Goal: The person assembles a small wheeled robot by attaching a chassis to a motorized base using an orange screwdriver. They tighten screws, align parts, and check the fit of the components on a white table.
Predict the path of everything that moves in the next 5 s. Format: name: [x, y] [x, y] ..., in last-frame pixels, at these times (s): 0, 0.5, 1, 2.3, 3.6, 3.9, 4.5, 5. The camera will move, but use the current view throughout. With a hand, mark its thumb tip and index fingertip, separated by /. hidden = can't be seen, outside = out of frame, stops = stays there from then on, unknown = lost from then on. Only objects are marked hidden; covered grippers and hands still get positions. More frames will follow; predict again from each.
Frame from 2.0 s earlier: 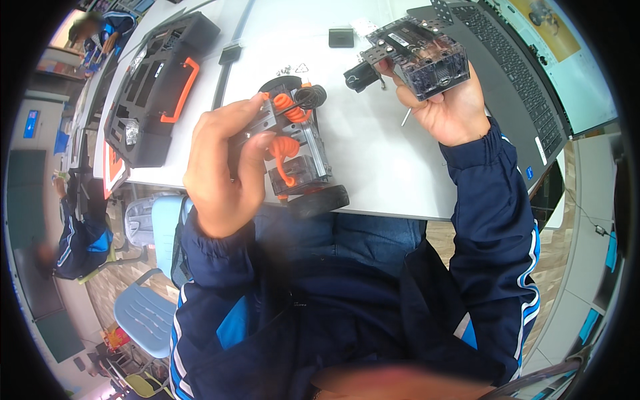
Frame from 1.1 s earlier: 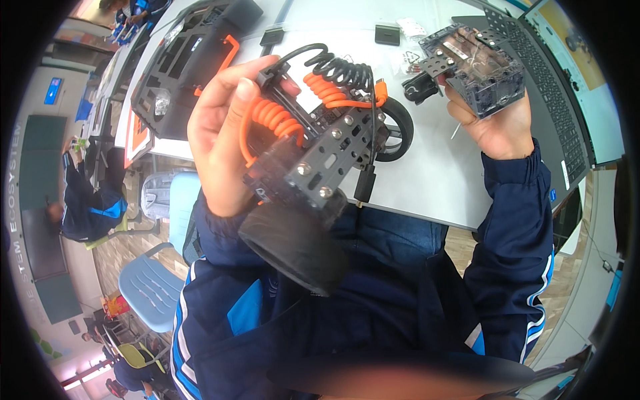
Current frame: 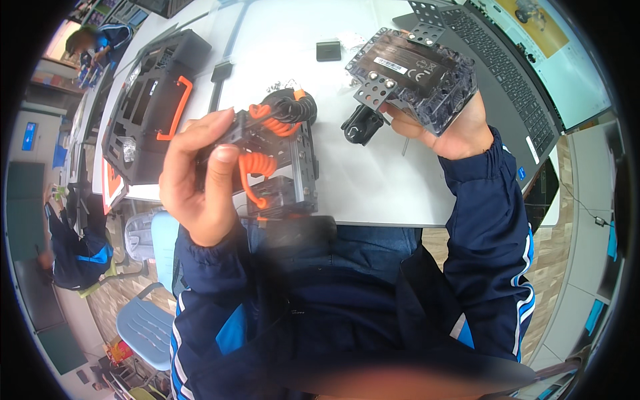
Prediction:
wheeled robot base with orange coiled cables: [278, 168] [286, 158] [291, 159] [277, 160] stops
black controller module with metal brackets: [412, 78] [415, 73] [390, 127] [385, 112] stops
orange screwdriver: [406, 145] [406, 115] [404, 88] [458, 82] [453, 84] stops
left hand: [226, 140]/[219, 116] [245, 145]/[243, 125] [254, 152]/[249, 137] [229, 172]/[226, 145] [228, 176]/[225, 149] unknown
right hand: [445, 45]/[386, 45] [434, 29]/[393, 27] [374, 92]/[403, 97] [458, 74]/[474, 79] [452, 75]/[464, 76] stops

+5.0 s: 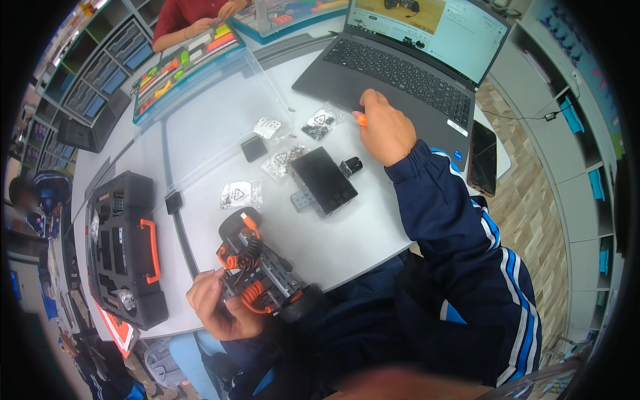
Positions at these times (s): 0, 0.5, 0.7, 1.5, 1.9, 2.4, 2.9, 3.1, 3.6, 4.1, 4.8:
orange screwdriver: [362, 120] [363, 120] [363, 119] [391, 113] stops
right hand: [359, 113]/[368, 106] [359, 113]/[368, 105] [361, 113]/[370, 105] [383, 105]/[408, 103] [389, 102]/[410, 99] [387, 101]/[406, 102] stops

